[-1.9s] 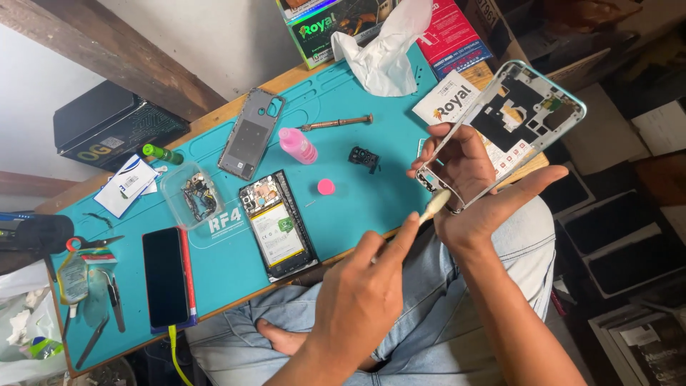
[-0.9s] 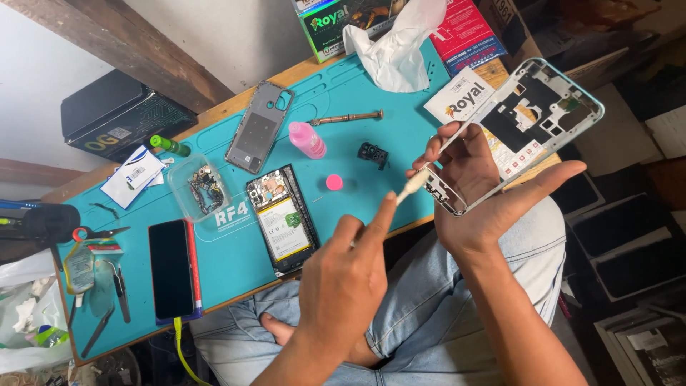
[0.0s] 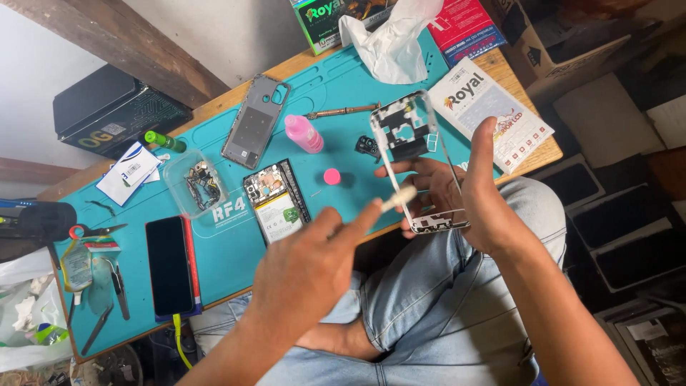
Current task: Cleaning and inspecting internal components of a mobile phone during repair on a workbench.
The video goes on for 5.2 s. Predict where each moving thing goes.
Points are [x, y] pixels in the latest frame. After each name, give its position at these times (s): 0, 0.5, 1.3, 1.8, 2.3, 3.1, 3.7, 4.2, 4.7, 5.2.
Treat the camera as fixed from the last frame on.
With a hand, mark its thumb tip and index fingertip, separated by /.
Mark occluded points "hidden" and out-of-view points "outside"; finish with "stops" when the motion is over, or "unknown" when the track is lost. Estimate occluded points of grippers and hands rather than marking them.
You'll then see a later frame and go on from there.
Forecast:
white phone mid-frame: [419, 163] [413, 169] [444, 153] [438, 159] [433, 162] [431, 164] [431, 164] [443, 166] [451, 172] [437, 185]
white and green toothbrush: [383, 208] [363, 205] [314, 145] [363, 166] [368, 167] [379, 172] [383, 173] [284, 120] [307, 164] [385, 206]
small pink bottle: [303, 134] [303, 134] [339, 142] [378, 165] [381, 163] [374, 161] [376, 162] [320, 127] [307, 126] [307, 126]
left hand: [344, 244]/[375, 203] [327, 237]/[355, 197] [342, 160]/[328, 126] [355, 181]/[366, 148] [357, 179]/[369, 146] [356, 186]/[373, 146] [352, 184]/[372, 145] [332, 145]/[317, 116] [313, 185]/[314, 145] [355, 236]/[383, 200]
right hand: [490, 125]/[376, 175] [482, 129]/[379, 180] [481, 116]/[396, 145] [471, 118]/[404, 150] [464, 120]/[408, 148] [460, 125]/[407, 155] [462, 127]/[405, 156] [475, 127]/[409, 157] [480, 131]/[414, 163] [456, 147]/[415, 188]

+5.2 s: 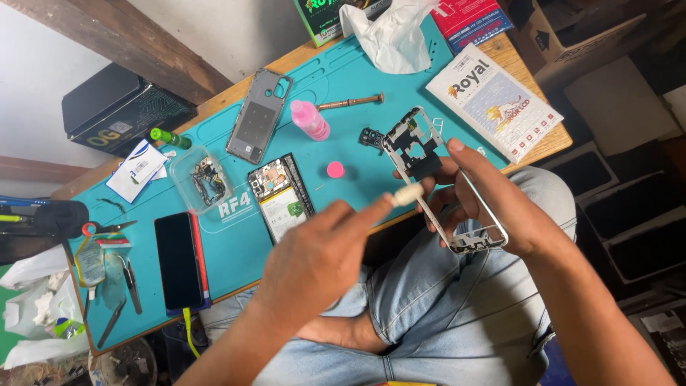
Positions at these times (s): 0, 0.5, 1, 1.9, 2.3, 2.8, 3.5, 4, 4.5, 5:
white phone mid-frame: [444, 181] [431, 174] [427, 176] [446, 198] [449, 198] [431, 187] [492, 131] [485, 125] [414, 169] [386, 179]
white and green toothbrush: [390, 203] [404, 218] [410, 236] [362, 198] [349, 186] [386, 224] [404, 224] [394, 211] [365, 196] [265, 155]
left hand: [359, 234]/[388, 197] [368, 250]/[402, 215] [370, 276]/[407, 233] [322, 234]/[355, 194] [323, 219]/[343, 184] [346, 263]/[379, 220] [379, 258]/[397, 222] [369, 242]/[388, 210] [332, 231]/[356, 194] [302, 175]/[312, 170]
right hand: [463, 142]/[421, 184] [450, 136]/[411, 166] [446, 139]/[403, 172] [459, 152]/[413, 206] [463, 153]/[411, 195] [449, 148]/[402, 180] [542, 158]/[453, 102] [534, 151]/[457, 98] [454, 133]/[386, 142] [511, 119]/[409, 120]

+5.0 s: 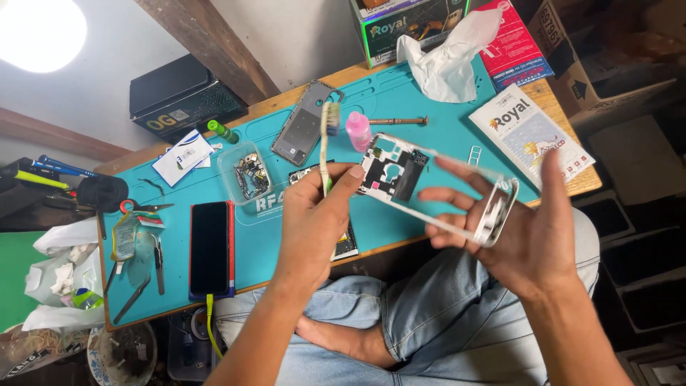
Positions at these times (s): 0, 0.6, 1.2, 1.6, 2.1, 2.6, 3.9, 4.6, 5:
white phone mid-frame: [434, 190] [521, 158] [515, 153] [504, 147] [445, 169] [442, 199] [492, 170] [493, 163] [487, 163]
white and green toothbrush: [324, 153] [410, 211] [426, 216] [428, 241] [408, 225] [371, 191] [311, 198] [339, 116] [366, 104]
pink bottle cap: [378, 180] [378, 180] [378, 180] [378, 180] [378, 180] [378, 180] [378, 180] [347, 121] [352, 113]
left hand: [355, 176]/[362, 174] [403, 238]/[426, 209] [398, 245]/[423, 217] [409, 268]/[439, 235] [372, 253]/[408, 225] [332, 225]/[370, 188] [319, 219]/[323, 207] [356, 126]/[341, 113] [355, 126]/[349, 103]
right hand: [564, 150]/[460, 140] [598, 162]/[482, 121] [593, 170]/[476, 125] [583, 143]/[464, 120] [481, 135]/[409, 155] [467, 161]/[408, 193] [532, 148]/[459, 152] [519, 143]/[461, 136] [506, 145]/[456, 136]

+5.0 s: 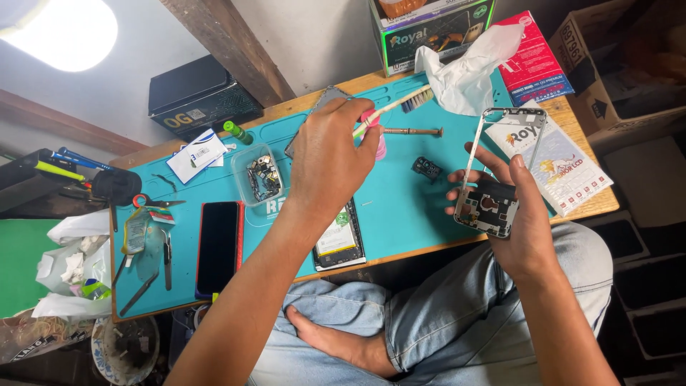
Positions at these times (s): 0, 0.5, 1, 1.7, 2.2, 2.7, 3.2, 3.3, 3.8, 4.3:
white phone mid-frame: [499, 174] [494, 172] [426, 163] [404, 189] [384, 204] [330, 242] [369, 255] [369, 252] [370, 231] [411, 216]
white and green toothbrush: [384, 109] [375, 113] [339, 113] [264, 180] [229, 198] [82, 198] [110, 116] [118, 118] [95, 133] [101, 237]
small pink bottle: [379, 145] [377, 144] [384, 156] [357, 191] [342, 201] [204, 184] [170, 151] [164, 146] [143, 125] [161, 150]
pink bottle cap: [370, 118] [369, 121] [364, 129] [309, 182] [287, 199] [151, 181] hidden hidden hidden [133, 139]
left hand: [372, 131]/[368, 108] [372, 135]/[365, 117] [378, 151]/[366, 143] [324, 192]/[301, 171] [279, 205]/[276, 209] [123, 201]/[125, 181] [124, 138]/[124, 137] [133, 142]/[130, 138] [119, 144]/[105, 130] [136, 247]/[130, 237]
right hand: [520, 157]/[469, 146] [513, 157]/[463, 145] [405, 170]/[394, 140] [375, 203]/[377, 162] [353, 215]/[359, 176] [309, 244]/[313, 211] [356, 246]/[352, 221] [356, 244]/[354, 213] [358, 217]/[355, 196] [404, 206]/[395, 188]

